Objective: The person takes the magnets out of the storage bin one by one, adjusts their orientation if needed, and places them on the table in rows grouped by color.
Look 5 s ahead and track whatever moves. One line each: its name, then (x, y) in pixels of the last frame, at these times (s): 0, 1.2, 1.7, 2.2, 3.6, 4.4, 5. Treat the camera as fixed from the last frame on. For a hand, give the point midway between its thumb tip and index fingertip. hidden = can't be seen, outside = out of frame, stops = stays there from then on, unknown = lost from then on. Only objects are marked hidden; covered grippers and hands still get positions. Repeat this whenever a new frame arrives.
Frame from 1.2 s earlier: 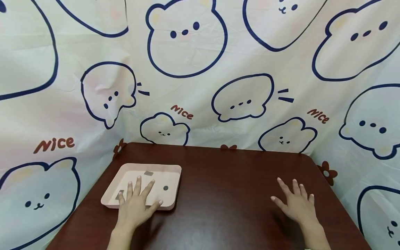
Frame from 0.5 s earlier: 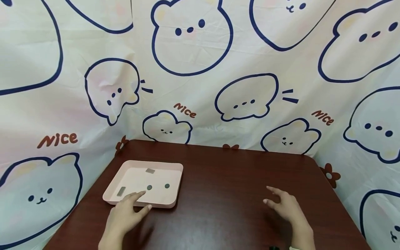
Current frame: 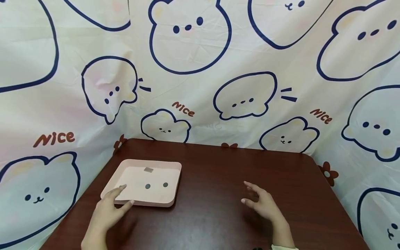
left hand: (127, 194) (102, 190) (103, 191) (102, 191) (105, 194) stops
right hand: (239, 190) (189, 185) (175, 182) (167, 179) (154, 181) (154, 177) (153, 173)

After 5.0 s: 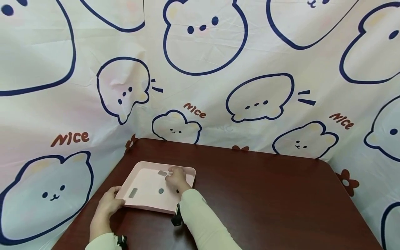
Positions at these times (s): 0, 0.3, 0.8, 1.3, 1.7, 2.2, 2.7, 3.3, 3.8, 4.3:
silver rectangular magnet: (162, 173) (163, 173) (162, 174) (163, 180) (164, 181) (167, 178) (172, 175) (184, 176) (197, 177) (209, 177)
right hand: (163, 174) (163, 177) (159, 178) (161, 181) (163, 184) (166, 179) (170, 176) (182, 177) (194, 178) (206, 179)

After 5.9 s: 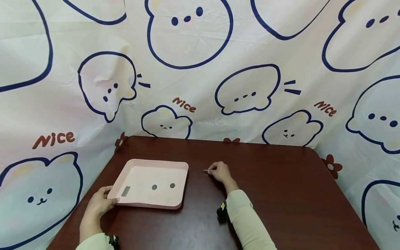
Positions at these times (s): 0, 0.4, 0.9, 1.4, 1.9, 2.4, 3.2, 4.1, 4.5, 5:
right hand: (204, 171) (205, 170) (204, 170) (203, 169) (194, 167) (184, 166) (163, 170) (140, 185) (131, 187) (127, 184)

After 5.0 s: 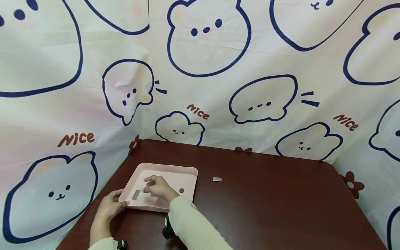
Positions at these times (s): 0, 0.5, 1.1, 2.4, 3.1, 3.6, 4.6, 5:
right hand: (139, 186) (140, 190) (136, 190) (134, 194) (135, 197) (134, 198) (133, 196) (139, 197)

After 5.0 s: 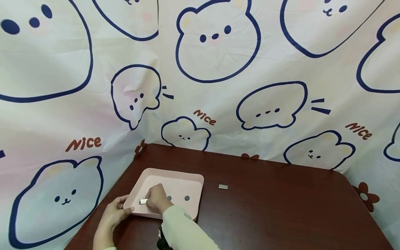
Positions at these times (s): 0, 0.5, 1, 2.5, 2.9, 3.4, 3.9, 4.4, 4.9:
silver rectangular magnet: (144, 201) (146, 204) (150, 196) (186, 198) (199, 197) (217, 191) (233, 189) (250, 191) (255, 191)
right hand: (143, 202) (146, 204) (148, 198) (184, 197) (196, 197) (215, 192) (231, 190) (247, 192) (253, 192)

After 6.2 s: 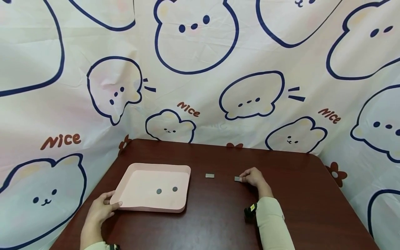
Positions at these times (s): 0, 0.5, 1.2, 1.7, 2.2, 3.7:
right hand: (237, 179) (235, 176) (213, 175) (193, 174) (176, 173) (154, 187)

